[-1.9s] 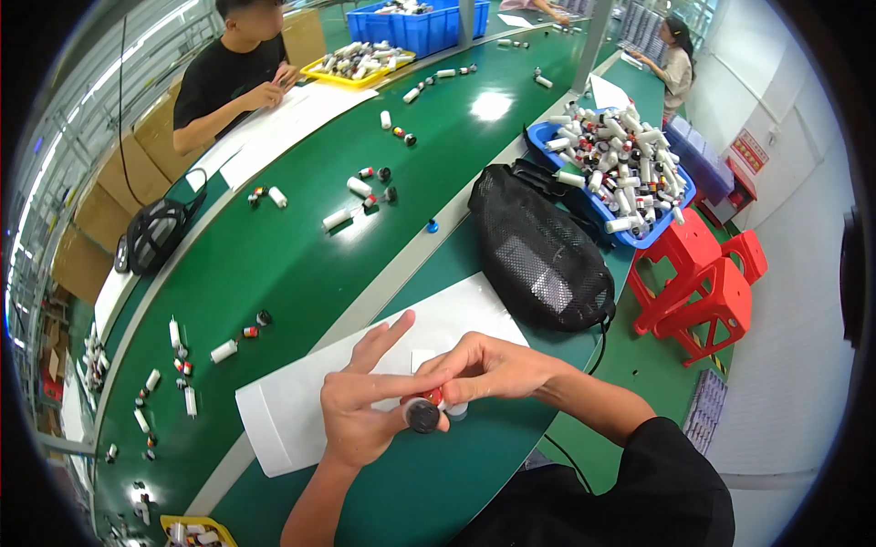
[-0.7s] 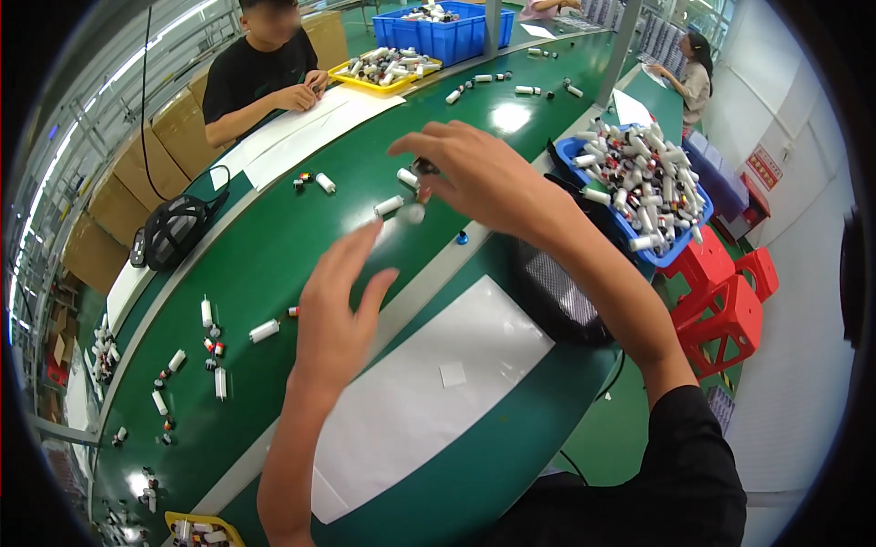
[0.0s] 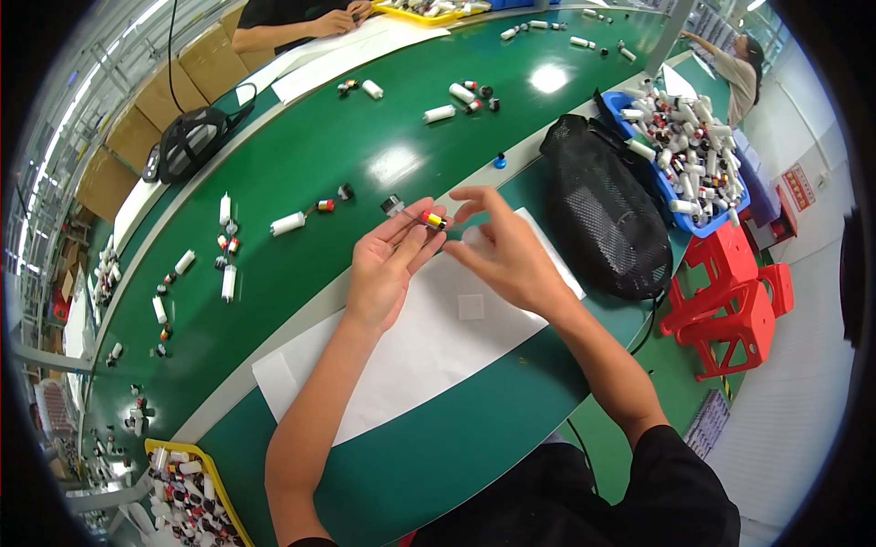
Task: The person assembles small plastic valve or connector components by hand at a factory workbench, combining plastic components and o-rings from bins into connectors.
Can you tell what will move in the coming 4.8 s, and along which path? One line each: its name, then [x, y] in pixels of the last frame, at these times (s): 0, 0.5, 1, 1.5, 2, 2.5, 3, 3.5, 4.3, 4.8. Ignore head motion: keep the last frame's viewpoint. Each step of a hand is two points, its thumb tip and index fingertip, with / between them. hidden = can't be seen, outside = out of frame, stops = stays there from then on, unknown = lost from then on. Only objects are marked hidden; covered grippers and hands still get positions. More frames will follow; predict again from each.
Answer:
white tube valve assembly with red spool and black cap: [433, 220] [429, 227] [427, 229] [434, 246] [434, 298] [420, 312] [377, 331] [367, 369] hidden hidden
small white adhesive pad: [471, 301] [471, 301] [471, 301] [471, 301] [496, 279] [527, 252] [417, 331] hidden hidden hidden
left hand: [423, 222]/[432, 202] [430, 231]/[432, 211] [431, 233]/[429, 211] [434, 247]/[430, 229] [429, 295]/[434, 278] [412, 307]/[422, 290] [398, 325]/[409, 312] [390, 371]/[384, 341] [402, 355]/[403, 346] [411, 343]/[409, 339]
right hand: [452, 249]/[461, 195] [461, 228]/[465, 218] [455, 242]/[455, 233] [491, 305]/[487, 292] [468, 320]/[479, 315] [536, 261]/[536, 252] [416, 337]/[418, 324] [394, 365]/[401, 331] unknown

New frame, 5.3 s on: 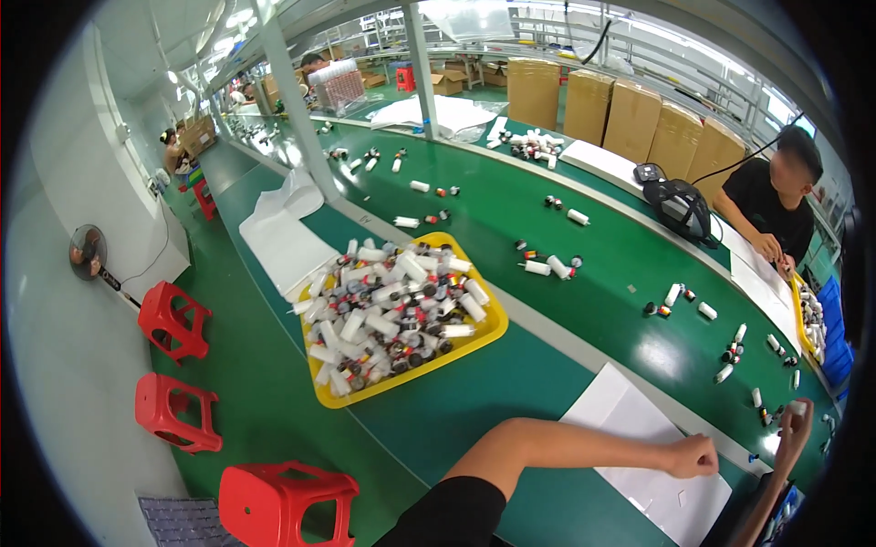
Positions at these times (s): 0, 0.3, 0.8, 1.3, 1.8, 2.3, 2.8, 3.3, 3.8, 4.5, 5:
white tube valve assembly with red spool and black cap: [797, 409] [722, 425] [731, 407] [734, 415] [728, 431] [728, 430] [735, 430] [733, 432] [727, 446] hidden hidden
white tube valve assembly with red spool and black cap: [762, 409] [762, 409] [762, 409] [762, 409] [762, 409] [762, 409] [762, 409] [762, 409] [762, 409] [768, 436] [782, 401]
small white adhesive pad: [682, 498] [682, 498] [682, 498] [682, 498] [682, 498] [681, 469] [678, 438] [675, 437] hidden hidden hidden
left hand: [710, 472]/[698, 472] [727, 411]/[724, 426] [707, 402]/[713, 391] [708, 418]/[712, 408] [704, 422]/[708, 417] [704, 424]/[708, 419] [701, 429]/[706, 423] [698, 429]/[703, 424] [688, 451]/[699, 439] [645, 513]/[667, 500] [707, 445]/[701, 450]
right hand: [790, 411]/[797, 402] [718, 438]/[731, 424] [700, 435]/[711, 426] [711, 433]/[713, 434] [704, 472]/[721, 453] [668, 507]/[674, 497] [717, 444]/[717, 445] [715, 443]/[713, 445] [714, 447]/[693, 453] [771, 443]/[776, 424] [776, 396]/[786, 386]

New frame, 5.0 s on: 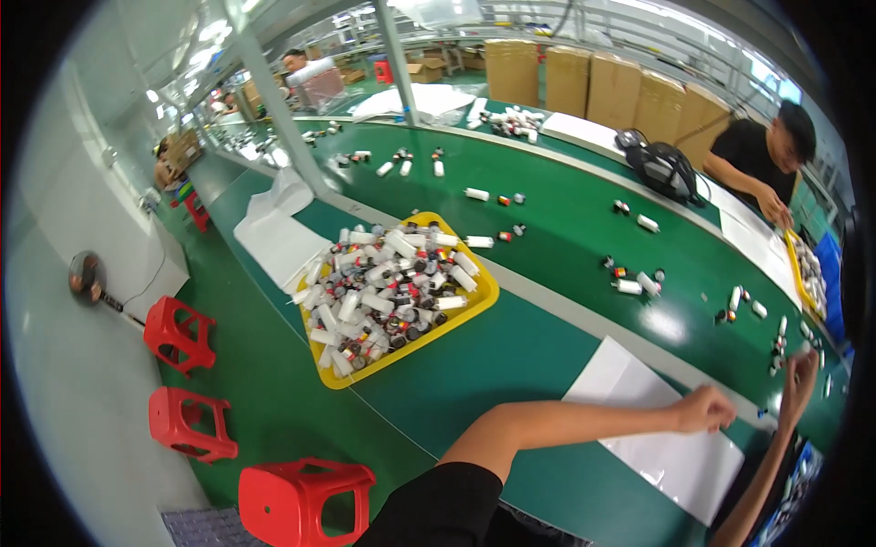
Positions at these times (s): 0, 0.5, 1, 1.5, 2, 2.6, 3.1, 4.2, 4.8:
white tube valve assembly with red spool and black cap: [801, 364] [736, 371] [740, 374] [736, 360] [644, 304] [639, 298] [635, 295] [671, 301] [720, 359]
left hand: [729, 416]/[723, 421] [714, 356]/[720, 352] [714, 374]/[718, 363] [714, 348]/[717, 348] [626, 303]/[633, 299] [627, 308]/[635, 306] [621, 306]/[629, 302] [610, 333]/[619, 315] [626, 362]/[637, 321]
right hand: [795, 360]/[803, 349] [705, 390]/[720, 385] [718, 386]/[719, 390] [714, 385]/[734, 373] [622, 367]/[624, 354] [612, 357]/[617, 355] [637, 356]/[641, 351] [627, 324]/[630, 322] [667, 367]/[650, 371]

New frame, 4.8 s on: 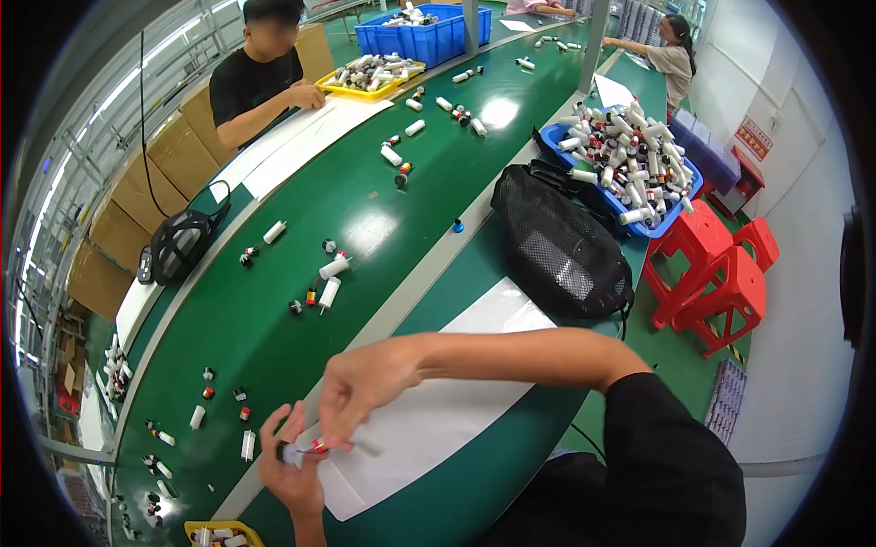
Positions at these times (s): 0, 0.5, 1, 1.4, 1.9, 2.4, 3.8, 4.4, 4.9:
bunch of white tube valve assemblies: [463, 116] [463, 116] [453, 127] [410, 132] [408, 164] [616, 63] hidden hidden hidden
white tube valve assembly with red spool and black cap: hidden hidden hidden hidden hidden hidden [285, 366] [309, 400] [296, 415]
left hand: [327, 446]/[290, 412] [425, 458]/[408, 415] [419, 464]/[399, 423] unknown
right hand: [332, 444]/[336, 446] [476, 108]/[490, 99] [432, 102]/[435, 92] [371, 142]/[399, 127] [408, 194]/[408, 181] [598, 77]/[600, 66] [290, 357]/[302, 349] [319, 411]/[315, 399] [312, 414]/[309, 409]

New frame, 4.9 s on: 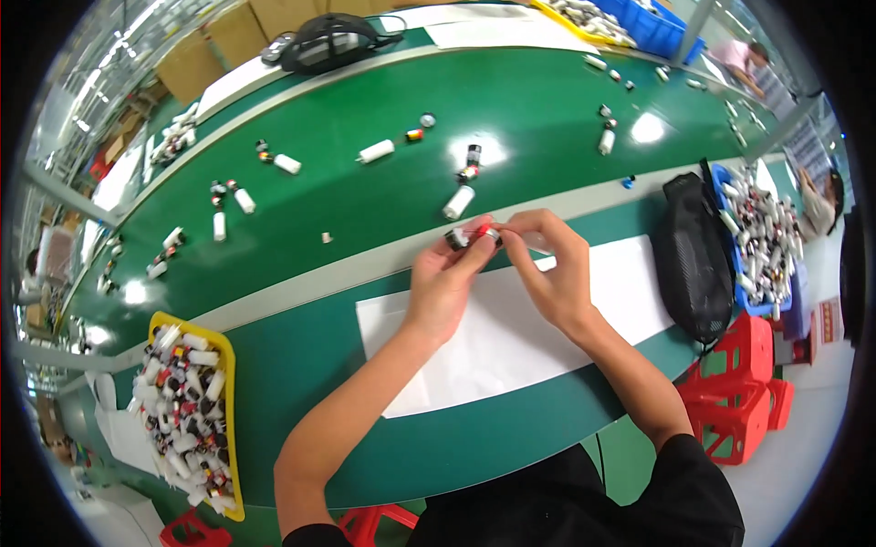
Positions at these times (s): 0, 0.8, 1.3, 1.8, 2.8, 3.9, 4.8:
white tube valve assembly with red spool and black cap: [486, 232] [475, 243] [409, 241] [404, 261] [382, 272] hidden hidden
white tube valve assembly with red spool and black cap: [608, 130] [608, 130] [608, 130] [608, 130] [608, 130] [608, 130] [328, 288]
left hand: [484, 238]/[488, 218] [470, 235]/[479, 226] [396, 235]/[402, 222] [391, 259]/[394, 243] [378, 266]/[388, 253] [432, 366]/[434, 329] [333, 268]/[363, 264]
right hand: [513, 240]/[515, 232] [497, 254]/[497, 244] [499, 338]/[510, 269] [419, 348]/[413, 333] [396, 269]/[391, 261] [655, 103]/[665, 100] [367, 311]/[364, 290]

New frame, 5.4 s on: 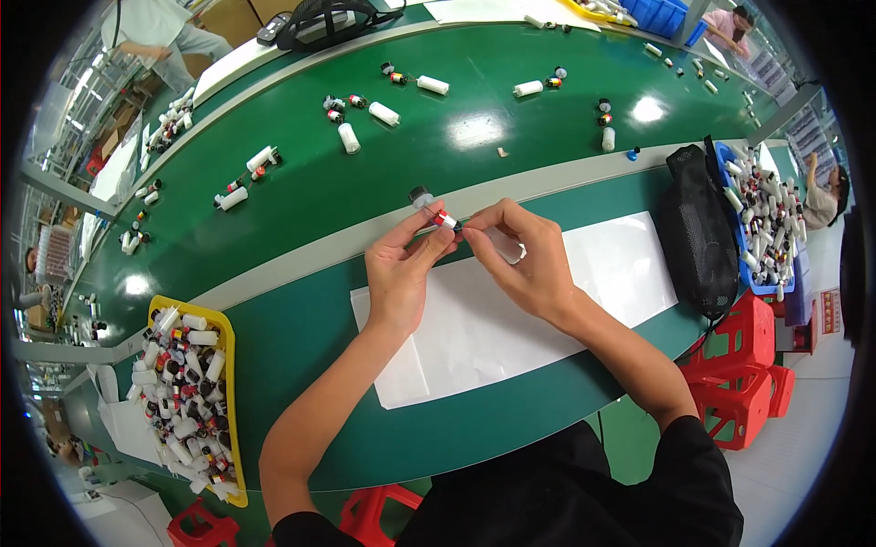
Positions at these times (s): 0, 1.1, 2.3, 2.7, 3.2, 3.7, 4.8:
white tube valve assembly with red spool and black cap: [446, 220] [385, 232] [403, 240] [399, 242] [374, 291] hidden hidden
white tube valve assembly with red spool and black cap: [605, 123] [605, 123] [605, 123] [605, 123] [605, 123] [642, 106] [343, 255]
left hand: [447, 230]/[441, 201] [348, 238]/[357, 222] [345, 251]/[358, 229] [352, 260]/[361, 239] [383, 305]/[373, 254] [462, 361]/[474, 307] [322, 264]/[334, 231]
right hand: [477, 238]/[482, 232] [391, 336]/[386, 323] [390, 255]/[384, 247] [367, 255]/[365, 248] [395, 307]/[387, 315] [639, 119]/[648, 105] [355, 281]/[360, 271]

